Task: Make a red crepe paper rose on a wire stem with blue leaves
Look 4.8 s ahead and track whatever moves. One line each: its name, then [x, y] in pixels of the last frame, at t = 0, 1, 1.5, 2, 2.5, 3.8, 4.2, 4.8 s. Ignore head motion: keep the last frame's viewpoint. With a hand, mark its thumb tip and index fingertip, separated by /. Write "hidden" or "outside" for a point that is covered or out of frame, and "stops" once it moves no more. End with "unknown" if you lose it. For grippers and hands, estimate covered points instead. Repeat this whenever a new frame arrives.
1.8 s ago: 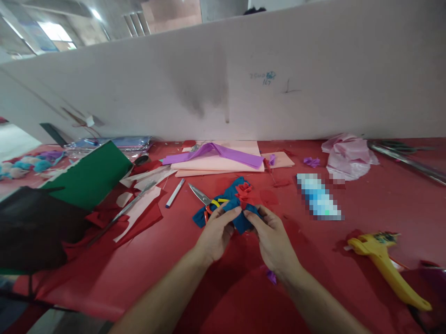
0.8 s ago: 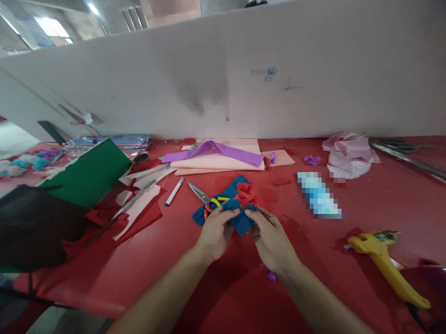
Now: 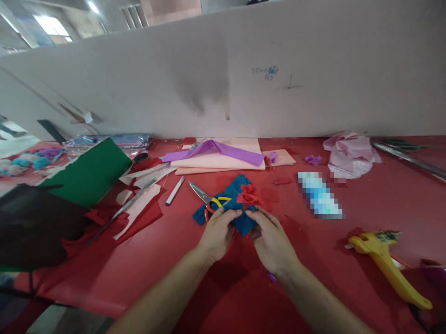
left hand: [242, 210]/[238, 208] [242, 209]/[240, 206] [241, 209]/[240, 206] [240, 214]/[239, 208] [243, 208]/[244, 211] [249, 213]/[247, 205] [245, 210]/[244, 205] [248, 215]/[245, 214]
right hand: [248, 210]/[249, 208] [247, 210]/[248, 206] [249, 208]/[250, 206] [252, 206]/[254, 206] [254, 205]/[255, 210] [258, 217]/[261, 187] [253, 211]/[258, 195] [247, 209]/[247, 202]

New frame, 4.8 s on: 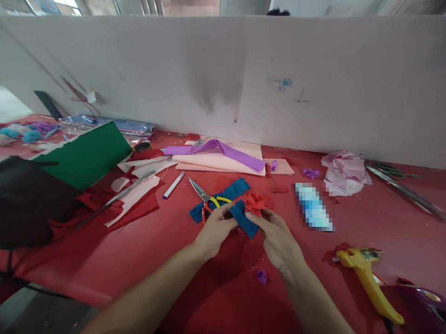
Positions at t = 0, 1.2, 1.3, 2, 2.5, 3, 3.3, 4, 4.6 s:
red crepe paper rose with blue leaves: [252, 210] [246, 209] [247, 209] [247, 208] [245, 209] [236, 205] [237, 212] [248, 226] [260, 242]
left hand: [248, 218]/[244, 217] [242, 217]/[237, 209] [242, 218]/[237, 210] [241, 218]/[234, 216] [242, 215]/[240, 210] [239, 214]/[236, 207] [243, 212]/[239, 207] [250, 221]/[247, 218] [253, 239]/[252, 234]
right hand: [248, 212]/[247, 205] [244, 214]/[245, 204] [244, 214]/[245, 205] [245, 213]/[248, 207] [245, 215]/[245, 208] [250, 215]/[249, 219] [256, 214]/[255, 222] [266, 208]/[262, 215] [258, 215]/[256, 216]

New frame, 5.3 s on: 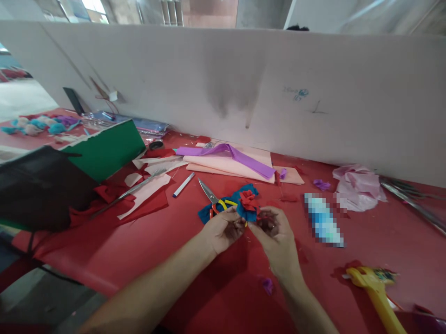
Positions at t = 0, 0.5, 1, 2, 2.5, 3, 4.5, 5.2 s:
red crepe paper rose with blue leaves: [249, 205] [253, 208] [247, 206] [256, 218] [251, 233] [253, 227] [252, 228] [249, 219]
left hand: [243, 217]/[237, 209] [245, 218]/[242, 212] [247, 221]/[245, 209] [255, 221]/[249, 216] [256, 227]/[251, 224] unknown
right hand: [253, 222]/[260, 212] [262, 220]/[259, 217] [260, 226]/[261, 219] [256, 224]/[256, 216] [260, 234]/[257, 233] [259, 230]/[266, 225] [255, 236]/[261, 224] [257, 230]/[262, 217]

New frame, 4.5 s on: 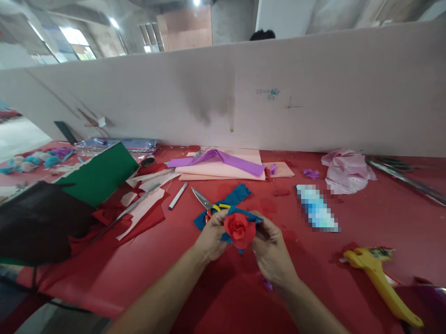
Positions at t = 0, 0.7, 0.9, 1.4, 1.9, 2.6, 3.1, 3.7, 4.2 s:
red crepe paper rose with blue leaves: [240, 228] [237, 220] [235, 218] [240, 216] [250, 226] [245, 234] [231, 208] [226, 207] [200, 191]
left hand: [239, 221]/[238, 219] [239, 217]/[239, 217] [242, 223]/[236, 213] [242, 226]/[239, 212] [235, 240]/[241, 219] [242, 226]/[238, 225] [232, 216]/[224, 210] [233, 214]/[227, 214] [201, 203]/[190, 205]
right hand: [241, 236]/[246, 222] [244, 229]/[248, 215] [255, 220]/[253, 212] [262, 208]/[259, 212] [257, 210]/[251, 207] [253, 216]/[252, 220] [236, 225]/[236, 232] [236, 230]/[232, 234] [223, 228]/[218, 214]

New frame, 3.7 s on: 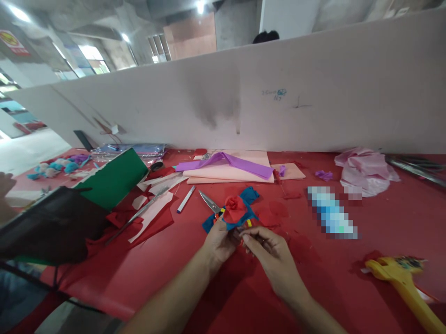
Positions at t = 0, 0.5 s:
red crepe paper rose with blue leaves: [235, 211] [208, 194]
left hand: [242, 218]/[236, 218] [209, 207]/[198, 208]
right hand: [246, 236]/[242, 240] [232, 233]/[227, 218]

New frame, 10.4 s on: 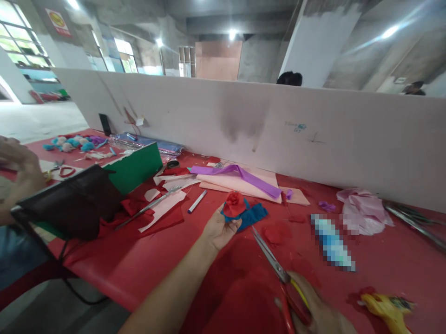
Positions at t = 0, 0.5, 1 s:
red crepe paper rose with blue leaves: [234, 206] [249, 221] [260, 228]
scissors with yellow and red handles: [284, 276] [298, 274] [298, 274]
left hand: [237, 209]/[229, 211] [251, 221]/[248, 219] [260, 235]/[257, 223]
right hand: [288, 295]/[280, 272] [255, 233]/[251, 222] [262, 236]/[264, 226]

